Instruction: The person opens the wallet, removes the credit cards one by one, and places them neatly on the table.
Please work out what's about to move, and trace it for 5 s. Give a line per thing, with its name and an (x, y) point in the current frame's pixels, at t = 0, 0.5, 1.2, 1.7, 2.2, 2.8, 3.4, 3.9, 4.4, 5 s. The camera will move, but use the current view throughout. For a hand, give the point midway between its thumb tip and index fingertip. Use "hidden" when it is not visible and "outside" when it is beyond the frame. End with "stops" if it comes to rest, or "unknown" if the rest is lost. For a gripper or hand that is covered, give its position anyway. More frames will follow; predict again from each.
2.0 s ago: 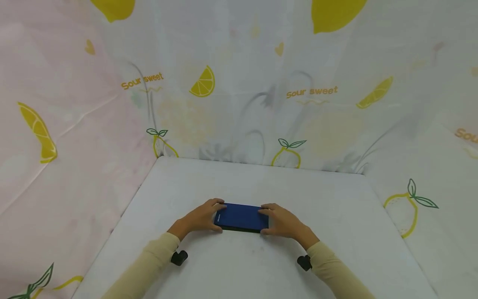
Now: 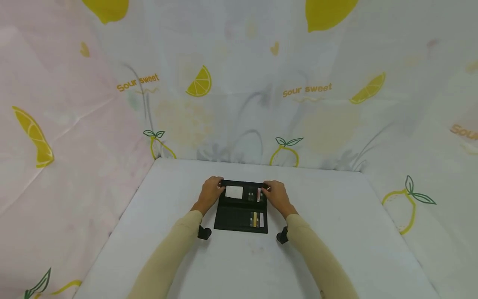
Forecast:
black VIP card: hidden hidden hidden hidden hidden hidden hidden (264, 193) (264, 193) (277, 195)
left hand: (220, 185) (222, 194) (226, 200) stops
right hand: (259, 187) (262, 190) (262, 193) (262, 192) (262, 190) (261, 191) (259, 193) (266, 193) (266, 193) (283, 194)

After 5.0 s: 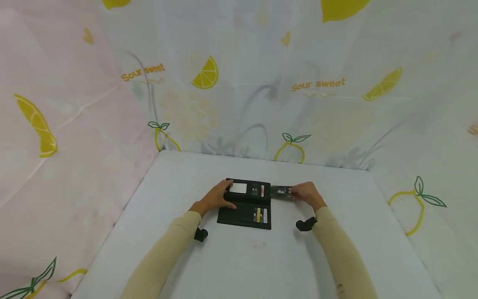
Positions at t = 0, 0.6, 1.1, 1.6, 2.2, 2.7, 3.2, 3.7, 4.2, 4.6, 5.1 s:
right hand: (287, 191) (296, 193) (294, 194) (292, 196) (272, 187) (263, 186) (262, 188) (260, 188) (261, 188) (264, 189) (265, 188)

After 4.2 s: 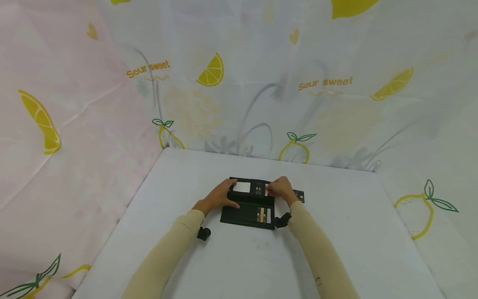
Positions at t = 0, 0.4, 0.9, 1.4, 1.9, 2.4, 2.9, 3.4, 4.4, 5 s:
red and white card: (267, 190) (269, 190) (269, 189) (269, 188) (275, 190) (291, 191) (314, 195) stops
right hand: (264, 188) (268, 189) (269, 187) (269, 185) (280, 187) (298, 188) (322, 193) (324, 196) (318, 197) (298, 185)

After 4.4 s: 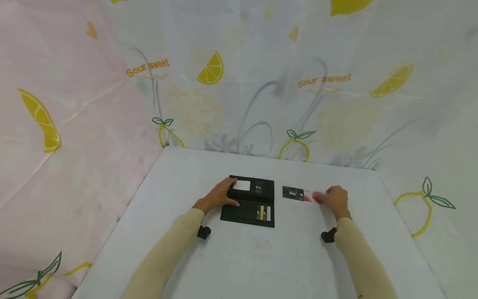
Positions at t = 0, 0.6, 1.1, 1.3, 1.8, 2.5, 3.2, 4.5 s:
right hand: (318, 196) (298, 184) (268, 179) (262, 183) (261, 185) (259, 185) (256, 185) (262, 185)

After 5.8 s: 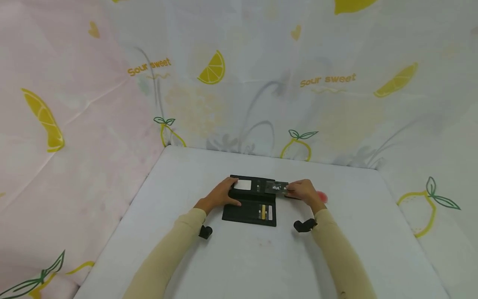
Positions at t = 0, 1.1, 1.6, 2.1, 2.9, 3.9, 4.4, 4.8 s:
black VIP card: (277, 188) (296, 207) (298, 208) stops
right hand: (283, 188) (303, 202) (302, 206) (304, 209) (302, 210) (270, 184) (260, 183) (259, 184)

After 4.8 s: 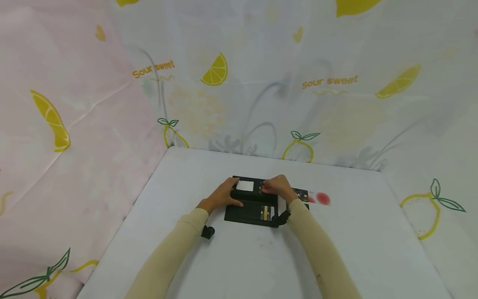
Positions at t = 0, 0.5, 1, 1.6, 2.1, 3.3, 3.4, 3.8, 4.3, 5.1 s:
black VIP card: (260, 188) (260, 187) (260, 187) (265, 187) (265, 187) (279, 189) (282, 190) (297, 195) (316, 205) (322, 211)
right hand: (260, 184) (256, 185) (257, 186) (265, 188) (265, 186) (285, 188) (289, 189) (304, 194) (323, 205) (329, 211)

